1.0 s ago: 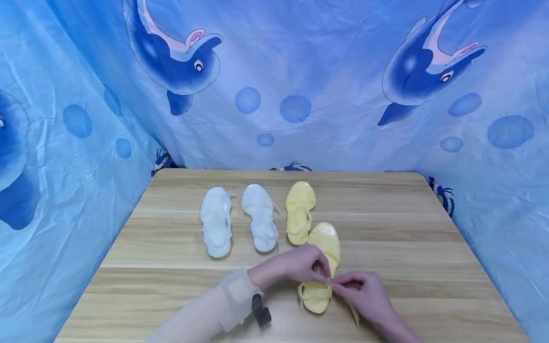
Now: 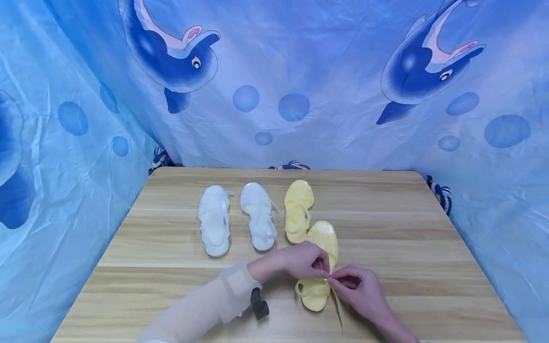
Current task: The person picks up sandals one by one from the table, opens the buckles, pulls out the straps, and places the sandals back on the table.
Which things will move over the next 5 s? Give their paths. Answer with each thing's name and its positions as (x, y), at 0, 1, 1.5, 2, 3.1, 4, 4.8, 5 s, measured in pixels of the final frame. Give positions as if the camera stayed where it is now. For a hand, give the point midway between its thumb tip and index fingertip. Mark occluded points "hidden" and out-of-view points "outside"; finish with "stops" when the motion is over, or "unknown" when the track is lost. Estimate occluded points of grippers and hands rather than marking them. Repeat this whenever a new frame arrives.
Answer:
yellow strappy sandal: (318, 265) (317, 265) (318, 265) (318, 265) (319, 253) stops
left hand: (324, 279) (325, 278) (323, 274) (324, 276) (327, 262) stops
right hand: (326, 283) (326, 286) (326, 285) (325, 286) (330, 271) stops

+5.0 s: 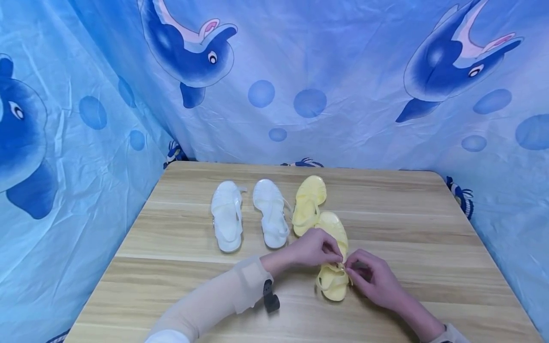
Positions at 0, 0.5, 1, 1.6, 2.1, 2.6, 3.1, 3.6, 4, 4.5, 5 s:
left hand: (338, 264) (336, 264) (337, 265) (342, 266) (339, 264) (338, 264) (337, 264) (340, 259) (352, 250) (367, 264) (337, 269)
right hand: (343, 274) (343, 273) (343, 274) (343, 273) (344, 272) (344, 272) (344, 273) (344, 273) (363, 255) (376, 249) (344, 272)

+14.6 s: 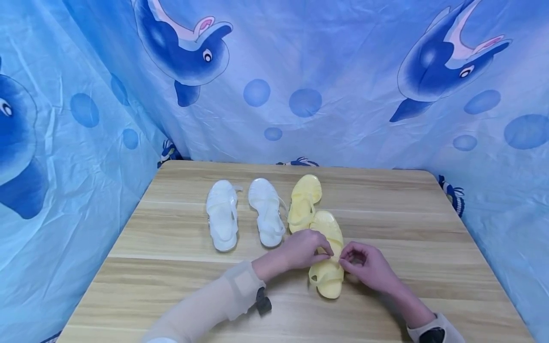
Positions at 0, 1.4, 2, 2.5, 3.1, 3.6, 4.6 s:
left hand: (328, 259) (332, 261) (335, 261) (332, 260) (331, 260) (335, 258) (327, 288)
right hand: (336, 264) (337, 264) (337, 264) (338, 265) (337, 264) (338, 264) (325, 212)

